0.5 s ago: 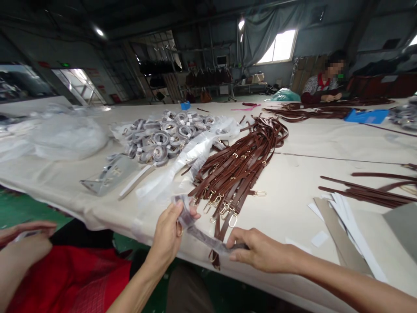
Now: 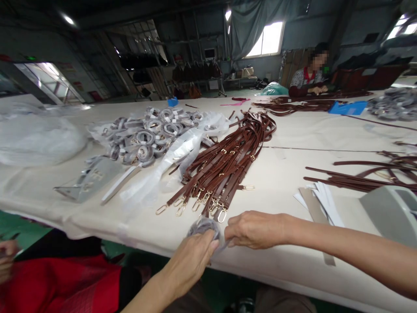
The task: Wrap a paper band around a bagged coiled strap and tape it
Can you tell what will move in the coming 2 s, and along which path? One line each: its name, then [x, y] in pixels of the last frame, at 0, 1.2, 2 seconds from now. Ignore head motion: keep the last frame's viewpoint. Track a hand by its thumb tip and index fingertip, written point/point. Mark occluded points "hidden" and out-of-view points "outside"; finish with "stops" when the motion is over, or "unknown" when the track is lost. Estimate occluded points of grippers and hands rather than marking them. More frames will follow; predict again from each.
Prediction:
coiled strap in clear plastic bag: [205, 233] [241, 214] [239, 219]
left hand: [217, 243]/[213, 254] [232, 210]/[234, 217] [244, 234]/[248, 228]
right hand: [231, 250]/[230, 252] [244, 217]/[245, 211] [260, 229]/[247, 226]

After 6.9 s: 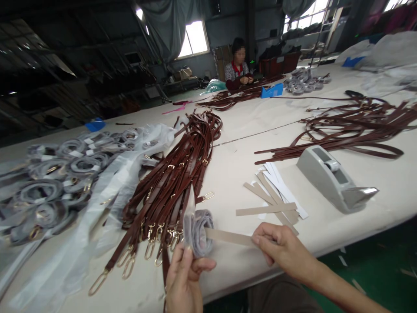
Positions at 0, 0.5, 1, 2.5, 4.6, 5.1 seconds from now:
coiled strap in clear plastic bag: [198, 232] [218, 237] [223, 240] [225, 275] hidden hidden
brown and white paper band: [229, 237] [191, 231] [197, 230] [240, 290] hidden hidden
piece of clear tape: hidden hidden hidden hidden [353, 181] [376, 206]
left hand: [194, 249]/[186, 243] [217, 246]/[213, 242] [212, 248]/[216, 253] [227, 258]/[235, 267] unknown
right hand: [252, 236]/[258, 250] [219, 233]/[222, 248] [239, 257]/[230, 257] [236, 264]/[222, 272] [348, 169]/[356, 181] [378, 194]/[381, 204]

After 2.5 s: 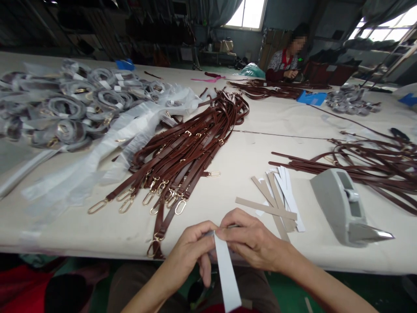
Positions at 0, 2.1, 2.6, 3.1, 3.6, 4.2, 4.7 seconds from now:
coiled strap in clear plastic bag: [214, 247] hidden hidden hidden [239, 211] [233, 214] [240, 216]
brown and white paper band: [225, 265] hidden hidden hidden [233, 219] [227, 220] [234, 221]
piece of clear tape: hidden [366, 218] [382, 250] [315, 243] [239, 224] [230, 226] [235, 224]
right hand: [228, 242]/[213, 243] [367, 204]/[370, 219] [392, 240]/[388, 250] [318, 241]/[316, 250] [240, 223]/[247, 234] [234, 229]/[236, 234] [240, 229]/[248, 224]

